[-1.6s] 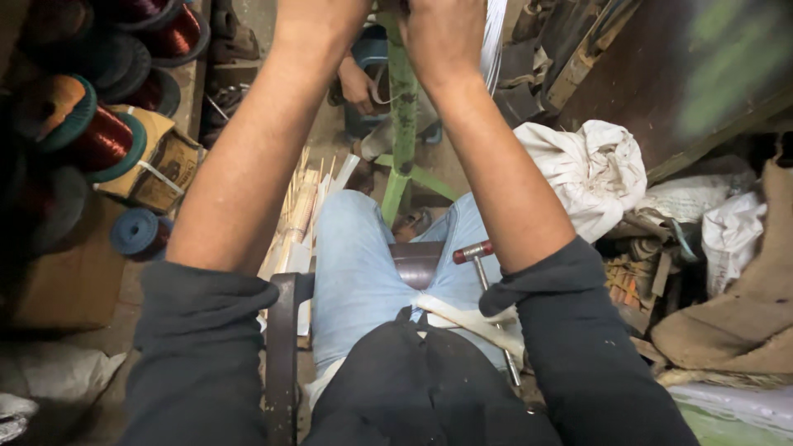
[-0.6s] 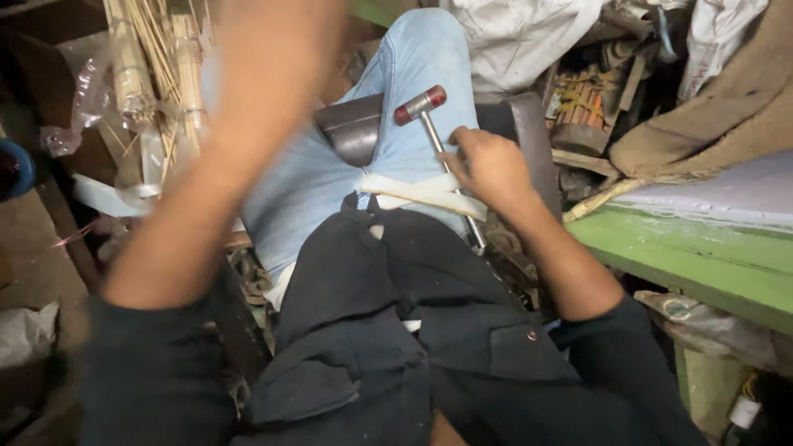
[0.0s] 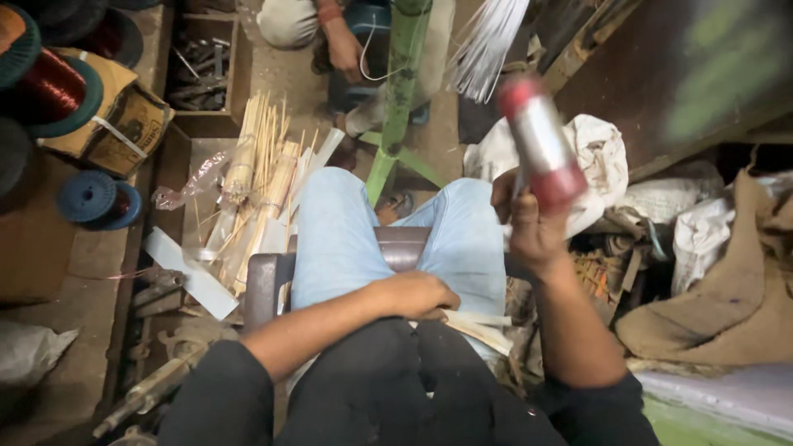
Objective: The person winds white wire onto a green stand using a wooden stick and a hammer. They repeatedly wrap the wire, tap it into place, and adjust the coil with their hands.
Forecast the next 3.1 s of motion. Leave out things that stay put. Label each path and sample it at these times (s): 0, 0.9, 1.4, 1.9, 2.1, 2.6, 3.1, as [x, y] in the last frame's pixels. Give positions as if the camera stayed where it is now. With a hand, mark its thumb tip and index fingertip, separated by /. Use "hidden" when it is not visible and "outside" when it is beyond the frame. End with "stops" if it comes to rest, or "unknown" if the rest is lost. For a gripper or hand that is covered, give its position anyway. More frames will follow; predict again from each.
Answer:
small hammer with red-tipped head and metal handle: [535, 180] [495, 87] [471, 5] outside [479, 49] [380, 303] [375, 303]
flat whitish sticks: [471, 327] [457, 318] [462, 319] [443, 263] [410, 187] [276, 4] outside
left hand: [440, 321]/[446, 308] [442, 327]/[456, 316] [444, 325]/[461, 311] [434, 270]/[433, 257] [394, 208]/[388, 192] [272, 49]/[257, 43] outside
right hand: [515, 189]/[509, 168] [465, 86]/[473, 55] [460, 59]/[461, 36] [452, 48]/[451, 34] [472, 107]/[465, 100] [401, 297]/[396, 291] [401, 304]/[399, 296]

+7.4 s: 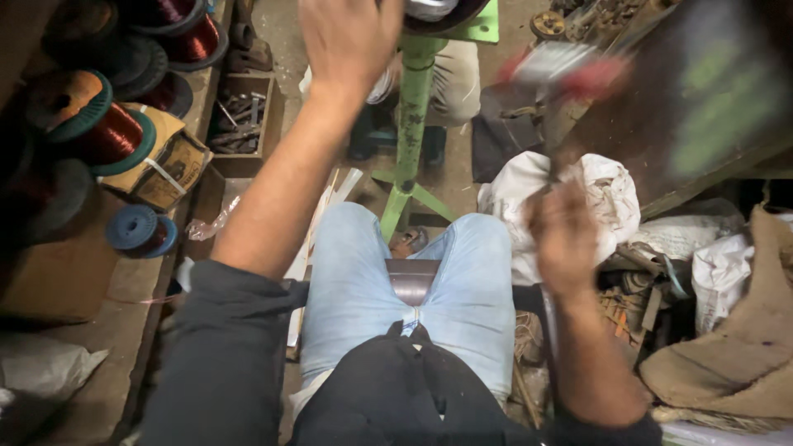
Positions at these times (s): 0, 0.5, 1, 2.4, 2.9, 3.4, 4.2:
small hammer with red-tipped head and metal handle: [554, 130] [605, 49] [474, 39] [498, 53] [479, 23] [457, 23] [454, 49]
motor stator with white wire coil: hidden hidden [435, 20] [430, 19] [427, 15] [425, 18] [417, 8]
right hand: [549, 195]/[534, 212] [565, 90]/[582, 49] [496, 103]/[496, 58] [480, 104]/[495, 55] [523, 102]/[506, 46] [498, 86]/[484, 31] [453, 103]/[461, 63]

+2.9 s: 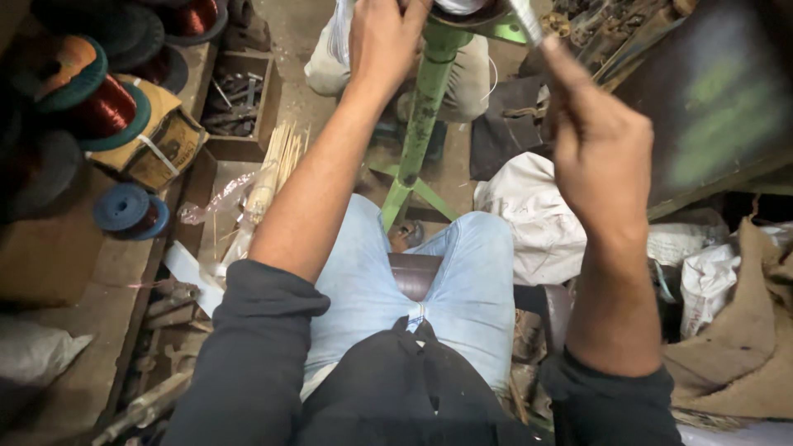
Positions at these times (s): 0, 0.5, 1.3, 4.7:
small hammer with red-tipped head and metal handle: [527, 22] [505, 21] [487, 46] [405, 331]
motor stator with white wire coil: [461, 9] [461, 12] [454, 1] [483, 1]
left hand: outside/[410, 11] outside outside [401, 3]/outside
right hand: [558, 106]/[552, 48] [534, 88]/[531, 31] [479, 101]/[491, 61] [469, 275]/[466, 252]

